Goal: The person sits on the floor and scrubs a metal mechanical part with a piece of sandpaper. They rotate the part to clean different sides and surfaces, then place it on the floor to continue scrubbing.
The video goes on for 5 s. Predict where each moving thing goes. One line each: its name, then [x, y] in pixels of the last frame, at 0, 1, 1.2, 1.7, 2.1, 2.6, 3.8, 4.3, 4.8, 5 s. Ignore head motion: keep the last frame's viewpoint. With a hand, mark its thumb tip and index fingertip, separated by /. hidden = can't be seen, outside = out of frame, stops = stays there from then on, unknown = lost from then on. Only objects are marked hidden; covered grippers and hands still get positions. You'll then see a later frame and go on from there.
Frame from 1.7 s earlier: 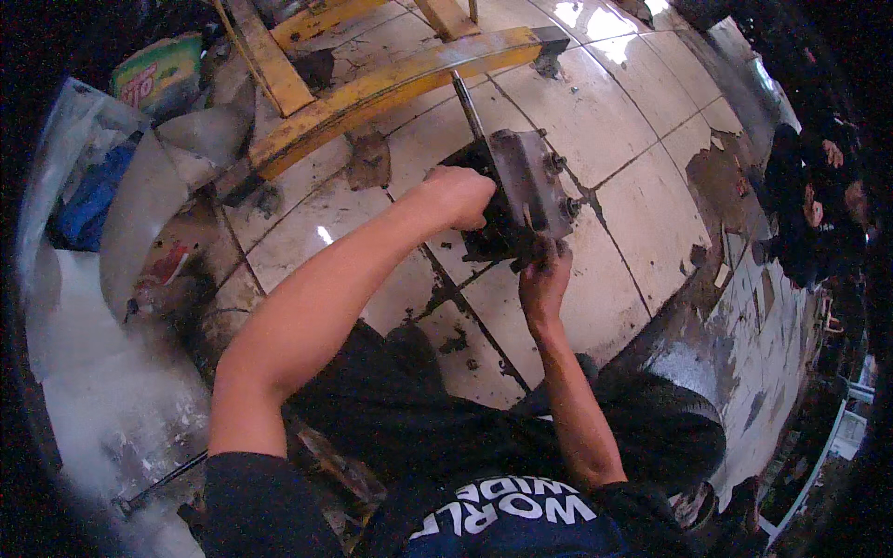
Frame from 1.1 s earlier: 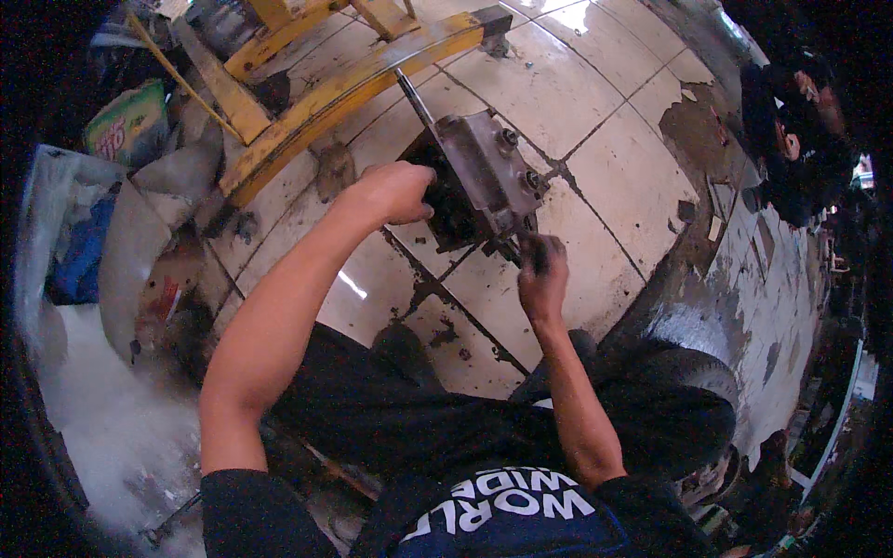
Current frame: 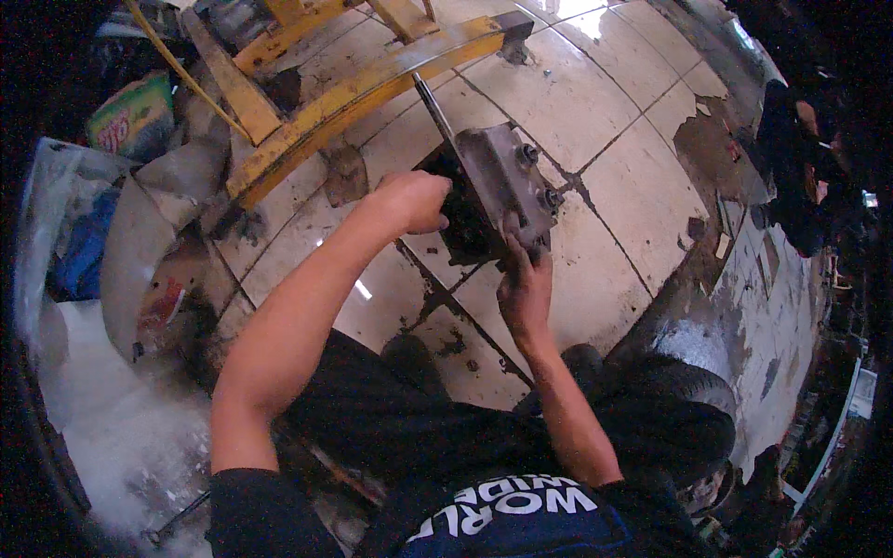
metal gearbox housing with shaft: [494, 193] [478, 203] [482, 216] [482, 216] [482, 216] [487, 194] [492, 185] [482, 187] stops
piece of brown sandpaper: [523, 237] [517, 198] [522, 196] [516, 193] [528, 186] [526, 163] [469, 163] [486, 156] [493, 157] [487, 162]
left hand: [439, 224]/[436, 199] [450, 162]/[430, 144] [490, 144]/[472, 129] [510, 161]/[502, 160] [525, 160]/[513, 160] [465, 144]/[434, 140] [432, 151]/[410, 141] [446, 147]/[420, 141] [450, 141]/[427, 125] [448, 146]/[424, 128]
right hand: [519, 265]/[512, 236] [514, 196]/[509, 183] [518, 193]/[513, 176] [513, 191]/[508, 175] [527, 174]/[514, 166] [528, 173]/[527, 144] [431, 217]/[467, 157] [452, 207]/[473, 155] [460, 202]/[475, 156] [461, 205]/[473, 160]

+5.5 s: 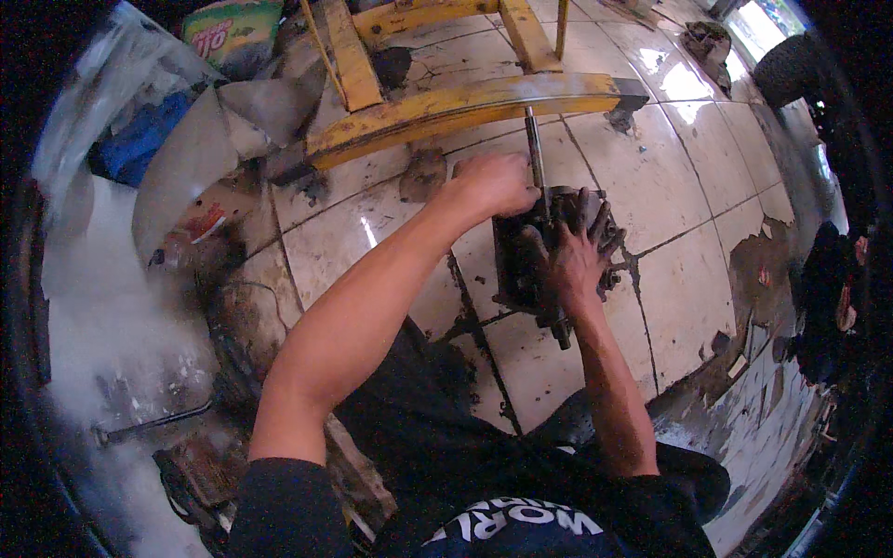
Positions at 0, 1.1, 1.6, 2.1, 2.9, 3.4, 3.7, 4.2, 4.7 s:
piece of brown sandpaper: [569, 215] [576, 234] [585, 219] [586, 223] [583, 216] [604, 208] [608, 205] [591, 210] [563, 216]
left hand: [544, 196]/[512, 177] [540, 191]/[517, 165] [577, 202]/[563, 188] [575, 204]/[578, 193] [564, 217]/[561, 186] [579, 189]/[564, 170] [598, 172]/[582, 163] [591, 178]/[569, 175] [542, 172]/[523, 162]
right hand: [533, 238]/[559, 204] [566, 240]/[582, 214] [588, 242]/[592, 220] [597, 253]/[606, 225] [608, 235]/[613, 223] [631, 239]/[630, 223] [621, 238]/[625, 210] [576, 245]/[601, 192] [521, 250]/[555, 209]

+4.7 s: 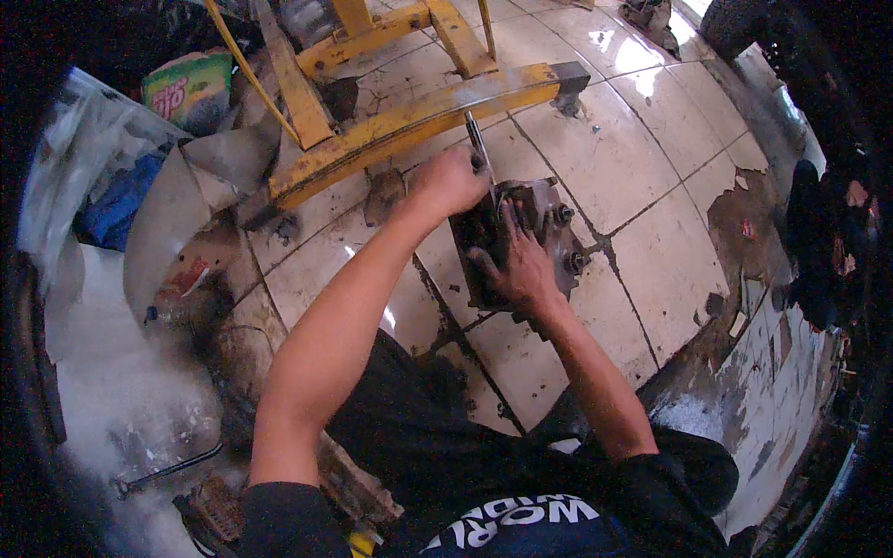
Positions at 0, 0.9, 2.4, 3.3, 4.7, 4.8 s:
piece of brown sandpaper: [519, 212] [517, 213] [522, 250] [513, 235] [528, 237] [529, 236]
left hand: [488, 173]/[470, 167] [488, 179]/[466, 174] [498, 179]/[499, 190] [505, 180]/[498, 184] [494, 208]/[444, 210] [492, 205]/[445, 212]
right hand: [482, 252]/[511, 207] [468, 269]/[513, 210] [479, 281]/[508, 241] [481, 269]/[506, 228] [502, 279]/[522, 230] [513, 283]/[525, 234]

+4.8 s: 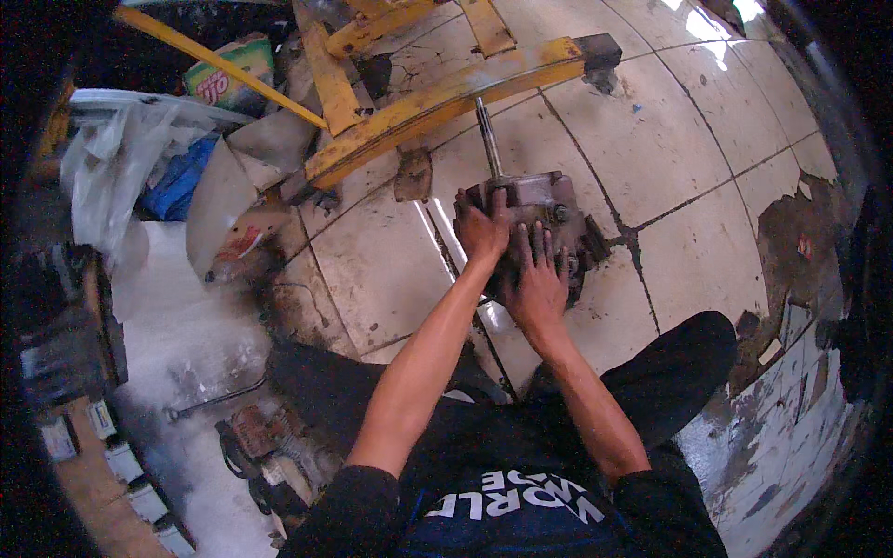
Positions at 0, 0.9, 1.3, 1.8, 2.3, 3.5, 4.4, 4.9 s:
piece of brown sandpaper: [532, 227] [520, 188] [519, 170] [522, 168] [529, 164] [525, 182] [522, 179] [516, 183]
left hand: [502, 192]/[463, 193] [485, 195]/[484, 185] [510, 199]/[490, 182] stops
right hand: [511, 273]/[526, 226] [512, 206]/[511, 176] [508, 191]/[515, 166] [513, 186]/[527, 163] [517, 186]/[524, 189] [518, 193]/[523, 200] [507, 194]/[520, 180] [501, 198]/[525, 171]

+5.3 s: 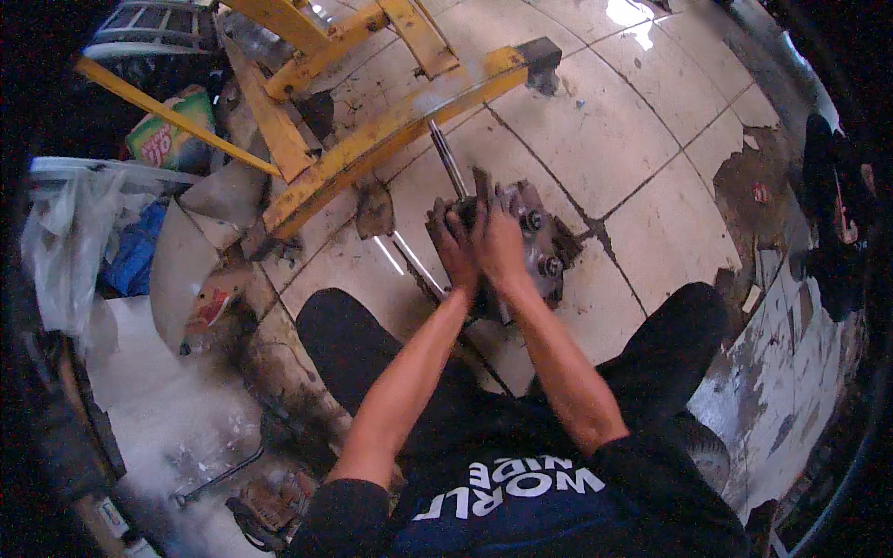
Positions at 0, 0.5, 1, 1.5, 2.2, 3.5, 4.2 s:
piece of brown sandpaper: [484, 188] [469, 209] [490, 194] [473, 199] [472, 181] [470, 178] [547, 221]
left hand: [451, 214]/[446, 201] [447, 219]/[435, 204] [449, 213]/[445, 203] [468, 216]/[455, 201] [458, 206]/[459, 196] [462, 236]/[441, 191] [476, 196]/[457, 191]
right hand: [472, 207]/[485, 181] [469, 224]/[473, 218] [493, 209]/[504, 188] [464, 212]/[474, 176] [472, 193]/[476, 185] [461, 202]/[472, 176] [546, 232]/[543, 232]

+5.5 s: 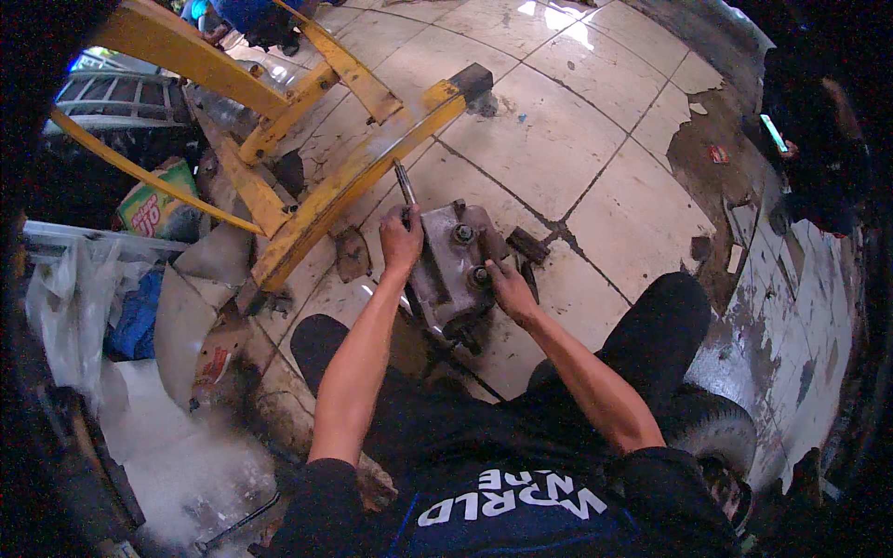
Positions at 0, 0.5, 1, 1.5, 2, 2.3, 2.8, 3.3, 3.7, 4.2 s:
piece of brown sandpaper: [493, 251] [490, 250] [481, 251] [491, 258] [506, 250] [508, 241] [506, 243] [507, 248] [500, 244] [495, 243]
left hand: [416, 208]/[408, 216] [419, 215]/[400, 204] [440, 238]/[418, 209] [442, 239]/[421, 210] [443, 236]/[422, 209] [443, 236]/[423, 208] [468, 222]/[449, 214] [492, 231]/[488, 237] [480, 246]/[473, 237] [475, 239]/[474, 234]
right hand: [488, 260]/[486, 263] [486, 258]/[491, 260] [487, 257]/[488, 257] [484, 253]/[489, 249] [498, 243]/[495, 242] [497, 238]/[494, 232] [496, 233]/[494, 228] [497, 242]/[497, 237] [492, 257]/[488, 245] [487, 247]/[492, 240]

